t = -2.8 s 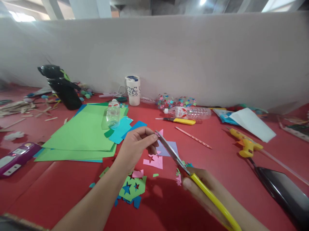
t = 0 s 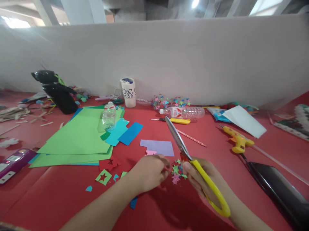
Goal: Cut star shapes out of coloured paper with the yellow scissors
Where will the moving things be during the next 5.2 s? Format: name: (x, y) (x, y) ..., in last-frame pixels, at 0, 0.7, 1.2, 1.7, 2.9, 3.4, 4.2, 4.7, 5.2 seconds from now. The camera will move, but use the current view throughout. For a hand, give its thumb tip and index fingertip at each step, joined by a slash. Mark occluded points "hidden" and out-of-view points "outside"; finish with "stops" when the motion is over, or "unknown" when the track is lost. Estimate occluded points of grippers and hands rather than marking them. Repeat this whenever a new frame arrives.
yellow-handled scissors: (190, 160) (189, 159) (189, 159) (190, 157) (183, 170) stops
pink paper sheet with star cutouts: (151, 153) (154, 163) (167, 161) (171, 161) (149, 125) stops
left hand: (166, 169)/(169, 172) (146, 165)/(148, 160) (170, 171)/(169, 155) (172, 162)/(167, 159) (150, 133)/(149, 137) (149, 131)/(146, 138) (149, 131)/(147, 138) (150, 132)/(149, 139) (150, 133)/(148, 141)
right hand: (180, 160)/(191, 176) (179, 159)/(190, 176) (176, 159)/(191, 176) (176, 163)/(188, 173) (170, 176)/(176, 183) (173, 177)/(176, 183) (171, 174)/(175, 183) (173, 171)/(178, 185) (172, 173)/(181, 186)

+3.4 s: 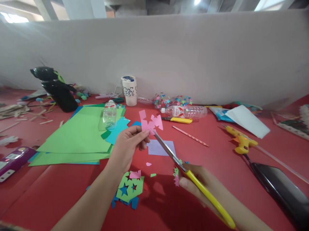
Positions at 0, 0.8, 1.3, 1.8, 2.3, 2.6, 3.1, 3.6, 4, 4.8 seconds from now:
left hand: (150, 130)/(148, 137) (151, 131)/(148, 138) (152, 131)/(150, 139) (151, 132)/(150, 140) (152, 132)/(149, 140) (149, 131)/(147, 139) (151, 131)/(150, 138) (153, 134)/(151, 141) stops
right hand: (175, 177)/(177, 184) (173, 174)/(177, 183) (175, 172)/(180, 185) (174, 173)/(183, 186) (174, 174)/(186, 185) (173, 175)/(189, 186) (177, 175)/(191, 186) (185, 174)/(189, 189) (181, 173)/(185, 185) (187, 176)/(187, 188)

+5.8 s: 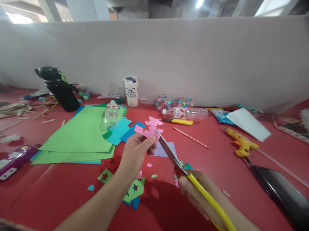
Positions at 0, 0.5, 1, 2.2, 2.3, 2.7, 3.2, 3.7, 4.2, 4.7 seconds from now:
pink paper sheet with star cutouts: (151, 129) (153, 130) (156, 127) (158, 131) (158, 131) (158, 133) (155, 137) (155, 136) (158, 132) (161, 132)
left hand: (155, 136)/(153, 141) (157, 137)/(155, 143) (154, 134)/(153, 140) (151, 135)/(154, 128) (151, 135)/(154, 128) (150, 137)/(154, 128) (147, 138)/(153, 132) (147, 138)/(153, 133) (149, 133)/(148, 138) (153, 134)/(151, 141)
right hand: (177, 174)/(185, 190) (178, 174)/(190, 187) (177, 173)/(187, 188) (180, 179)/(189, 192) (180, 181)/(189, 192) (179, 178)/(193, 190) (174, 183)/(192, 192) (175, 183)/(193, 190) (180, 176)/(191, 189) (183, 180)/(195, 190)

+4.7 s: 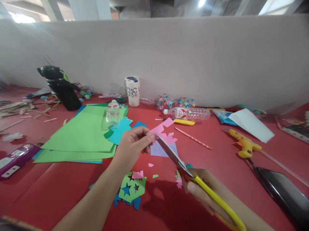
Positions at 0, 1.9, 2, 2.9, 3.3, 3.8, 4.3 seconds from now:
yellow-handled scissors: (193, 178) hidden (188, 178) (189, 177) (188, 176) stops
pink paper sheet with star cutouts: (163, 132) (162, 128) (162, 128) (163, 130) (158, 134) (155, 135) (153, 136)
left hand: (154, 134)/(153, 141) (157, 134)/(157, 143) (158, 134)/(158, 143) (156, 134)/(154, 139) (151, 131)/(144, 124) (149, 129)/(146, 126) (149, 129)/(148, 128)

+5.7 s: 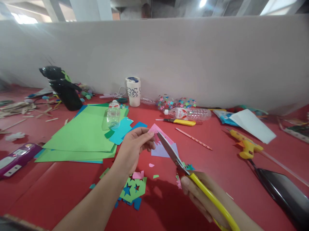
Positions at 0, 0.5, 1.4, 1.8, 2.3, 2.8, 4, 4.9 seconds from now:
pink paper sheet with star cutouts: (159, 135) (156, 136) (155, 136) (155, 136) (154, 136) (156, 138) (166, 134) (165, 134)
left hand: (155, 132)/(153, 136) (155, 132)/(153, 139) (153, 135)/(152, 140) (153, 135)/(152, 139) (153, 136)/(151, 139) (150, 132)/(149, 139) (157, 134)/(156, 143) (158, 135)/(156, 144)
right hand: (179, 174)/(187, 190) (180, 177)/(194, 193) (182, 178)/(191, 195) (180, 178)/(195, 195) (177, 178)/(194, 192) (178, 180)/(190, 193) (186, 177)/(188, 194) (180, 176)/(186, 193)

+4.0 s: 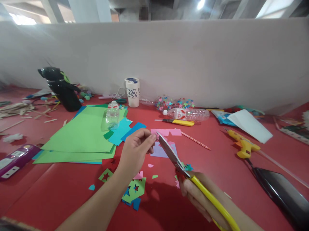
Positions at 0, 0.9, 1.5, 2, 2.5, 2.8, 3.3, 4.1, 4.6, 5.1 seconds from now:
pink paper sheet with star cutouts: (164, 135) (164, 134) (165, 135) (154, 135) (154, 132) (154, 132) (154, 134) (155, 134) (152, 131) (152, 131)
left hand: (156, 135)/(154, 144) (157, 136)/(155, 144) (157, 137)/(155, 144) (153, 132)/(152, 137) (153, 133)/(154, 135) (153, 132)/(154, 137) (156, 135)/(154, 141) (155, 134)/(154, 138) stops
right hand: (184, 177)/(187, 194) (178, 176)/(185, 193) (178, 175)/(189, 189) (175, 175)/(185, 190) (177, 176)/(185, 189) (179, 178)/(185, 193) (178, 177)/(182, 191) (178, 176)/(187, 193) (178, 176)/(192, 191) (178, 176)/(188, 191)

